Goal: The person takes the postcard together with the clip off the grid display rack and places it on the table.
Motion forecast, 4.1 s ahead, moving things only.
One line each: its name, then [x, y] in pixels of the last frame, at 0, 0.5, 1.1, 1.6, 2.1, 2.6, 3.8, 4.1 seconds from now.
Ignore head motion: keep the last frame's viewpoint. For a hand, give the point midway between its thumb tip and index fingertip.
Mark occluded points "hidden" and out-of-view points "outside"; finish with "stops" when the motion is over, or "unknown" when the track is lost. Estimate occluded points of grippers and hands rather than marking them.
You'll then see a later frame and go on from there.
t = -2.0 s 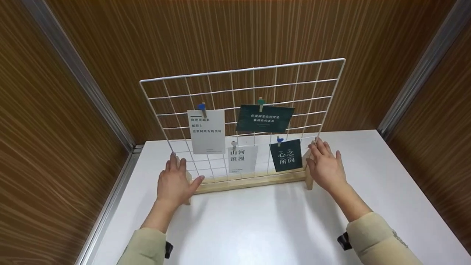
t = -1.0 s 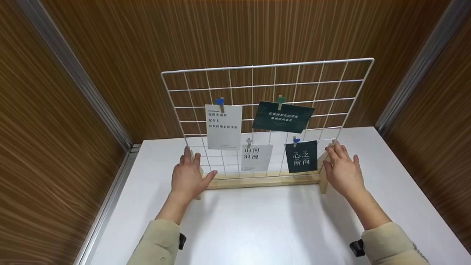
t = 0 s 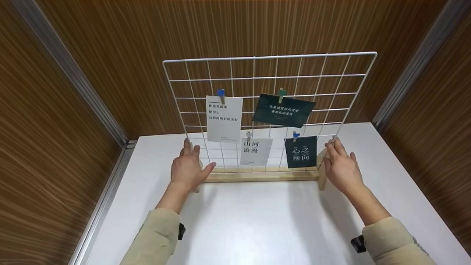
left hand: [210, 153] [210, 154] [209, 153] [209, 152] [210, 136] [213, 119] [220, 108] [220, 109]
right hand: [329, 149] [329, 149] [330, 149] [330, 149] [330, 149] [331, 148] [311, 119] [290, 112]

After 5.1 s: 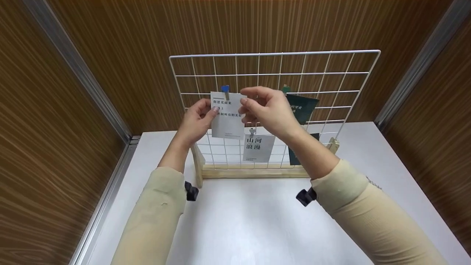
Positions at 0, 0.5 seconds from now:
right hand: [244, 96] [234, 88]

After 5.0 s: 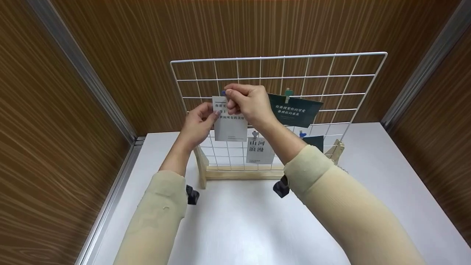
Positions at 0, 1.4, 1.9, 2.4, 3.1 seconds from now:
wooden clip with blue heart: [224, 95] [225, 92] [230, 94] [249, 111] [271, 127]
right hand: [229, 89] [230, 86] [235, 88] [254, 105] [277, 121]

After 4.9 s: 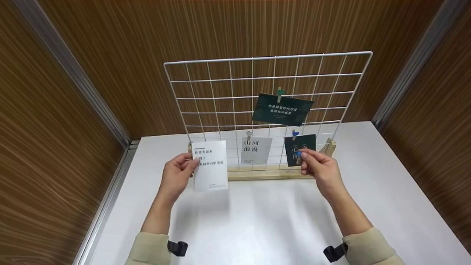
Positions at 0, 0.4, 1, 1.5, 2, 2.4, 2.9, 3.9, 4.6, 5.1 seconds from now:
white postcard with three lines of small text: [210, 166] [207, 178] [199, 191] [195, 197] [194, 203] [192, 206] [192, 210] [190, 212] [186, 210] [180, 210]
wooden clip with blue heart: [299, 157] [304, 161] [308, 170] [309, 174] [311, 179] [312, 183] [315, 186] [330, 189] stops
left hand: [203, 156] [200, 167] [193, 180] [190, 185] [188, 191] [187, 195] [186, 199] [183, 200] [179, 196] [174, 196]
right hand: [305, 152] [308, 156] [313, 164] [314, 169] [315, 174] [317, 177] [319, 181] [335, 184] stops

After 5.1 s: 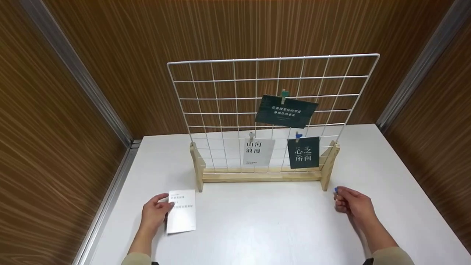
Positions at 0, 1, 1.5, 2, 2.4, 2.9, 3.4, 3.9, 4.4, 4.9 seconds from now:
left hand: [175, 197] [175, 199] [174, 199] [171, 199] [166, 194] [182, 172] [207, 149] [234, 133] [255, 119] [262, 109]
right hand: [339, 187] [339, 189] [341, 189] [342, 189] [343, 188] [345, 188] [347, 186] [352, 162] [348, 128] [317, 101]

